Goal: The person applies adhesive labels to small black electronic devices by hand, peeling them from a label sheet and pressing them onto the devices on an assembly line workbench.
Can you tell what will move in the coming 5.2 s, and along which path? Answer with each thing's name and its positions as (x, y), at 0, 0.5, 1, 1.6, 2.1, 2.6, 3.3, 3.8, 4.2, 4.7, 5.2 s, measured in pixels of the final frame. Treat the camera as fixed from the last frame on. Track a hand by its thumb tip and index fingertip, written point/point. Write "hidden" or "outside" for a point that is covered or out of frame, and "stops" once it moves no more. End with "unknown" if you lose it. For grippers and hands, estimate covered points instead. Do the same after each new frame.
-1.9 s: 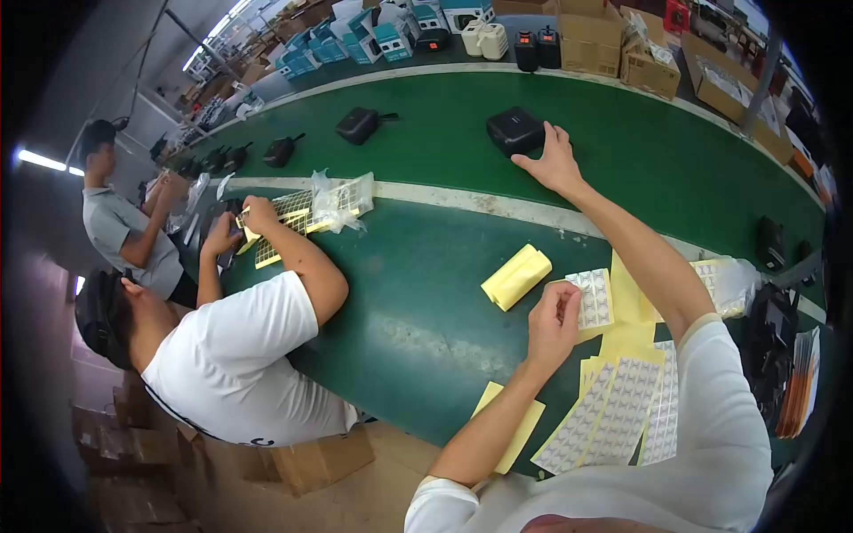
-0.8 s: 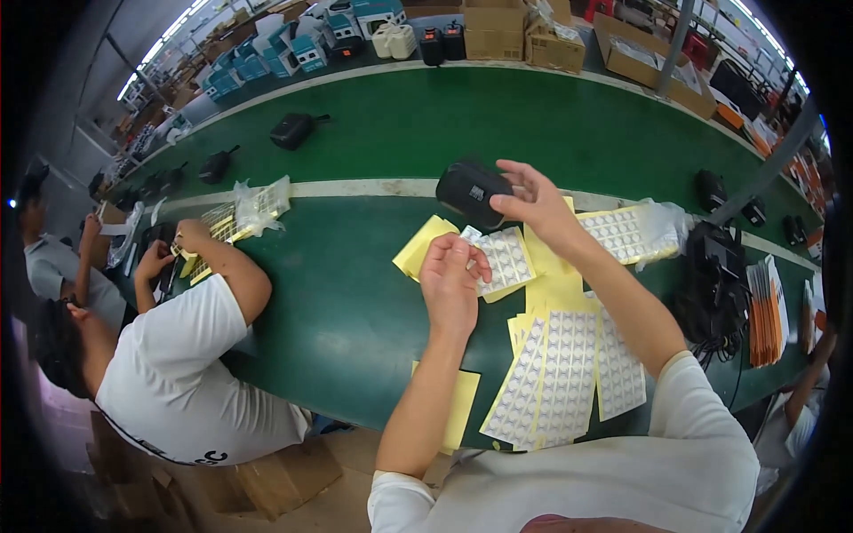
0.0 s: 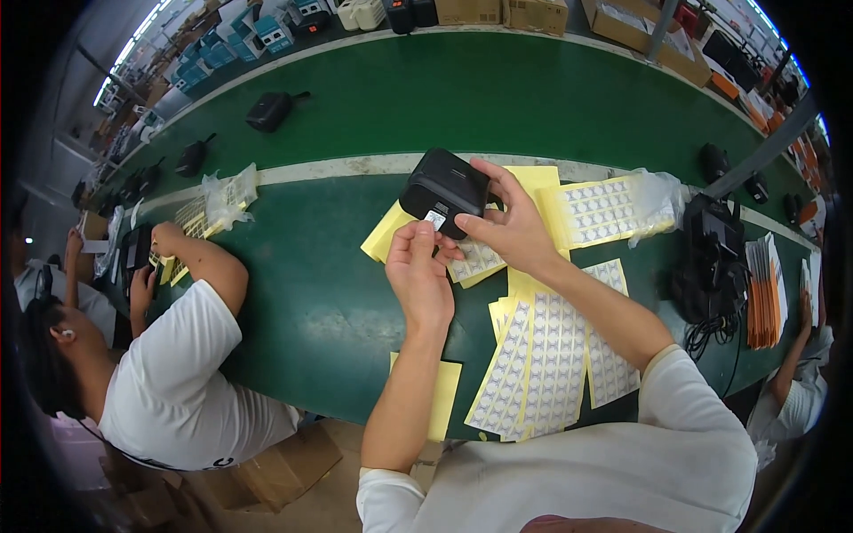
small black device: (444, 191) (438, 198) (457, 108) (467, 97) stops
small black device: (269, 111) (269, 111) (269, 111) (269, 111) (269, 111) (269, 111) (269, 111) (269, 111) (269, 111) (269, 111) (370, 89)
small white label: (435, 220) (428, 228) (436, 127) (479, 115) (516, 107) stops
left hand: (423, 224)/(429, 223) (421, 226)/(425, 229) (442, 224)/(441, 223) (463, 231)/(455, 222) (462, 232)/(457, 232) (460, 231)/(454, 231) (458, 230)/(451, 228) (455, 229)/(449, 226) (456, 228)/(450, 225) (460, 230)/(453, 226) (460, 232)/(455, 231)
right hand: (461, 219)/(473, 166) (459, 226)/(471, 172) (476, 125)/(494, 83) (467, 142)/(461, 124) (454, 177)/(444, 172) (452, 179)/(443, 173) (446, 183)/(441, 188) (443, 188)/(440, 196) (444, 188)/(440, 195) (446, 116)/(444, 108) (376, 114)/(397, 69)

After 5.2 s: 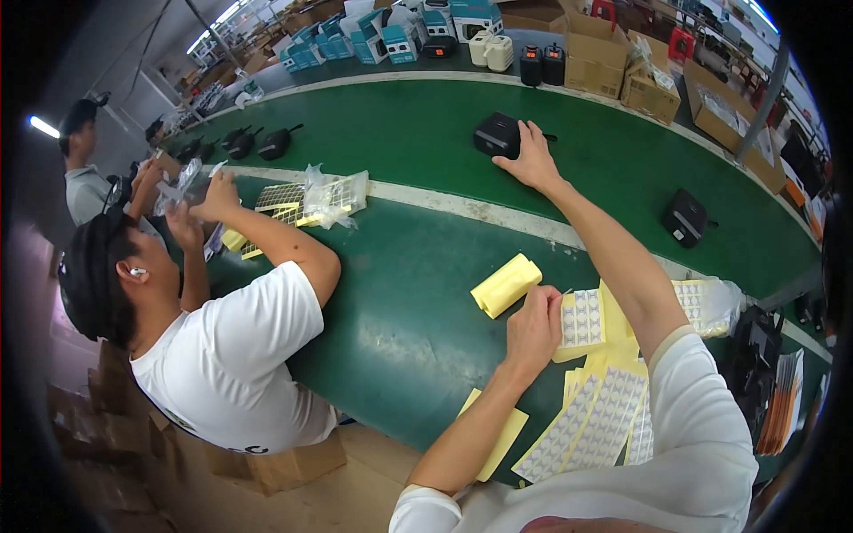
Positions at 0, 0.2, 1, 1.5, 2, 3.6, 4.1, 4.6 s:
small black device: (498, 135) (502, 134) (617, 298) (654, 297) (635, 292) (632, 215) stops
small white label: (568, 292) (568, 292) (583, 307) (602, 304) (594, 303) (626, 236) stops
left hand: (558, 299)/(553, 296) (560, 298)/(555, 296) (554, 291)/(554, 294) (543, 286)/(547, 291) (540, 286)/(543, 289) (569, 302)/(568, 297) (562, 294)/(559, 289) (555, 286)/(551, 281)
right hand: (497, 160)/(524, 122) (502, 152)/(528, 118) (582, 266)/(594, 224) (578, 287)/(592, 239) (572, 289)/(590, 242) (573, 242)/(567, 235) (571, 246)/(567, 246) (567, 284)/(575, 282)

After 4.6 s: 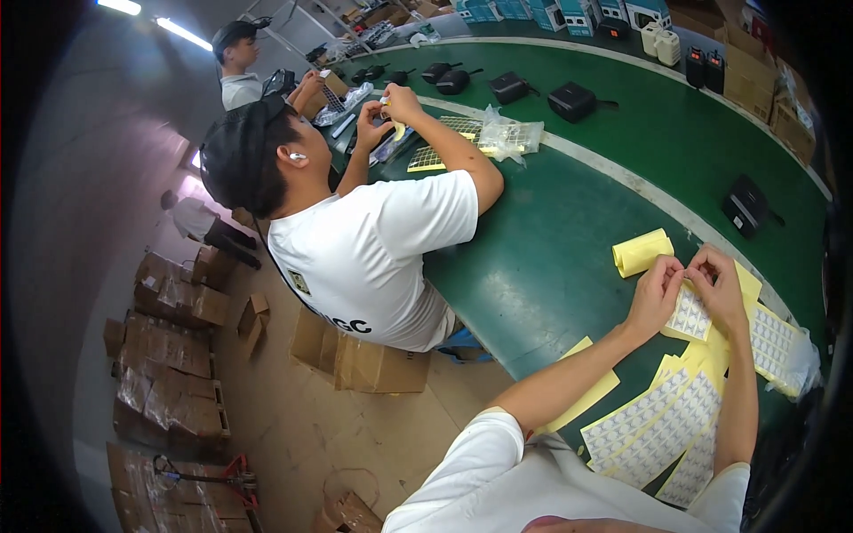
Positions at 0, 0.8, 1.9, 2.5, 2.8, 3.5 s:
right hand: (691, 274)/(697, 274) (689, 270)/(691, 269) (705, 248)/(700, 248) (703, 252)/(699, 251) stops

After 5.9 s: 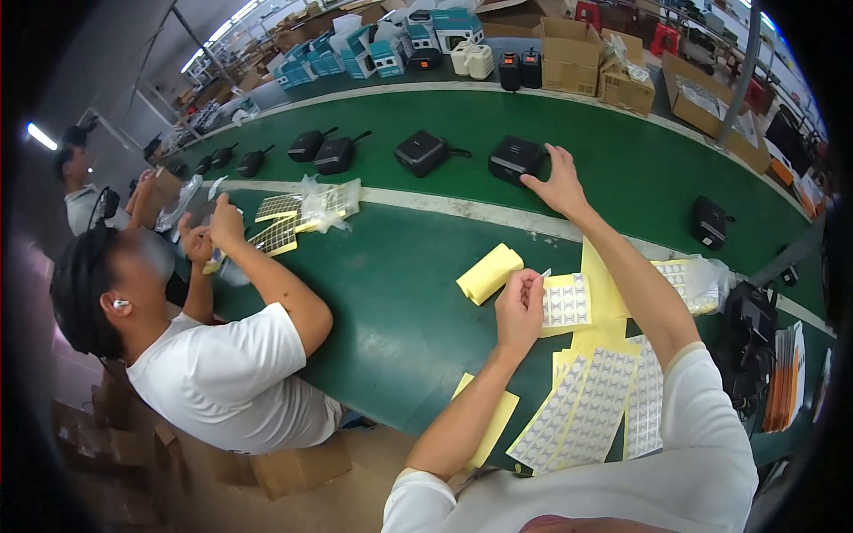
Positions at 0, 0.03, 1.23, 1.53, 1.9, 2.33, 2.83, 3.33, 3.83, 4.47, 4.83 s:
small black device: (516, 160) (516, 160) (564, 249) (563, 250) (569, 246) (581, 182) (593, 182) stops
small black device: (421, 152) (421, 152) (421, 152) (421, 152) (421, 152) (421, 152) (421, 152) (497, 159) (524, 170) (547, 246) (549, 247)
small white label: (546, 273) (546, 272) (544, 271) (541, 271) (540, 269) (573, 196) (586, 199) stops
left hand: (540, 280)/(538, 278) (541, 280)/(539, 278) (521, 275)/(522, 278) (517, 272)/(521, 277) (518, 271)/(517, 279) (563, 294)/(565, 278) (571, 302)/(575, 287) (566, 294)/(564, 290) (568, 290)/(565, 288) (536, 276)/(535, 277) (533, 276)/(531, 275)
right hand: (527, 175)/(550, 145) (526, 175)/(550, 142) (546, 267)/(553, 226) (542, 269)/(552, 227) (546, 267)/(558, 219) (563, 187)/(579, 153) (593, 174)/(604, 154) (503, 175)/(520, 141) (524, 177)/(545, 149) (559, 268)/(563, 221) (555, 270)/(562, 224)

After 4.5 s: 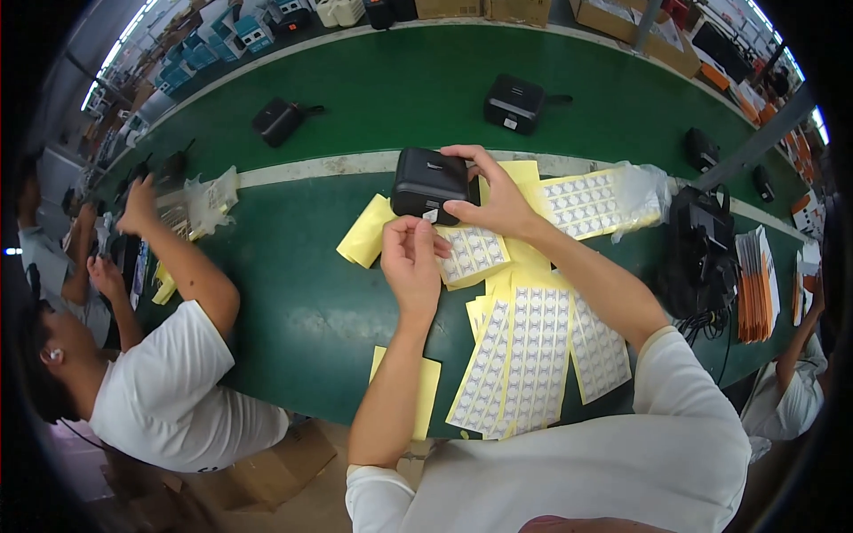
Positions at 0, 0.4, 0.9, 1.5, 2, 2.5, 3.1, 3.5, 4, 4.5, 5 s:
small black device: (432, 185) (438, 185) (433, 188) (449, 104) (573, 113) stops
yellow sheet of white labels: (472, 253) (472, 253) (472, 253) (474, 250) (472, 239) (463, 247) (453, 236) (457, 236) (453, 237) (456, 231) (455, 229)
small white label: (431, 215) (431, 217) (429, 220) (437, 120) (568, 129) stops
left hand: (426, 222)/(425, 223) (421, 222)/(420, 222) (421, 223)/(417, 227) (448, 236)/(435, 213) (434, 228)/(432, 233) (421, 228)/(425, 232) (418, 225)/(419, 234) (425, 228)/(425, 230) (423, 229)/(426, 226) (409, 228)/(401, 219) (408, 229)/(400, 221)
right hand: (452, 206)/(448, 152) (448, 210)/(446, 156) (450, 214)/(441, 161) (451, 117)/(467, 81) (446, 213)/(433, 190) (449, 219)/(448, 215) (446, 218)/(446, 221) (446, 217)/(447, 222) (446, 224)/(450, 226) (451, 211)/(448, 214) (452, 204)/(448, 208)

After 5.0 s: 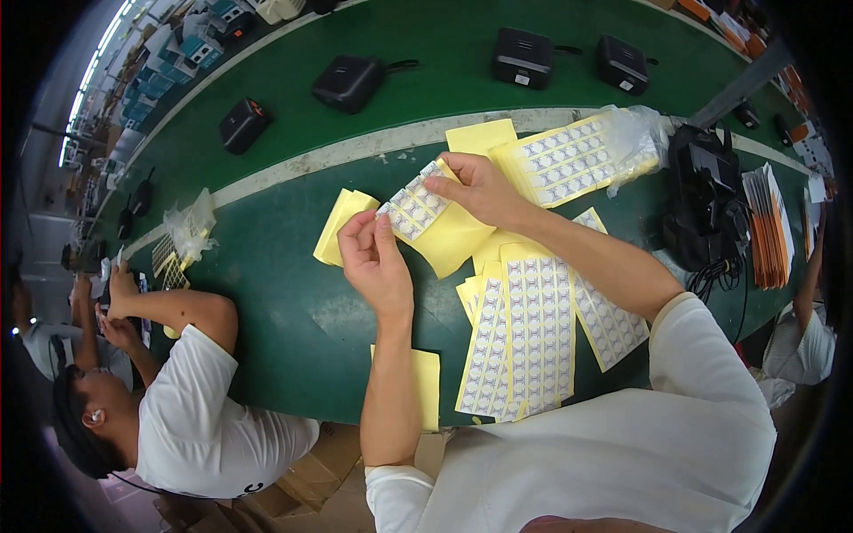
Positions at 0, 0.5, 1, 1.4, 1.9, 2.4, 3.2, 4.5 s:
small black device: (348, 83) (348, 83) (366, 76) (371, 85) (366, 185) (362, 192) (412, 68) (452, 64)
small black device: (244, 125) (244, 125) (244, 125) (244, 125) (244, 125) (244, 125) (244, 125) (355, 187)
small white label: (382, 211) (355, 213) (387, 208) (383, 205) (380, 208) (378, 213) (426, 85) (448, 86)
left hand: (382, 218)/(372, 211) (352, 222)/(351, 221) (380, 212)/(384, 212) (374, 211)/(381, 211) (371, 214)/(379, 212) (370, 214)/(377, 216) (412, 207)/(405, 203) (375, 210)/(381, 214)
right hand: (425, 182)/(423, 186) (431, 185)/(430, 177) (382, 95)/(396, 47) (391, 95)/(406, 44) (406, 192)/(397, 124) (400, 207)/(396, 128) (402, 73)/(401, 26) (406, 182)/(376, 115)

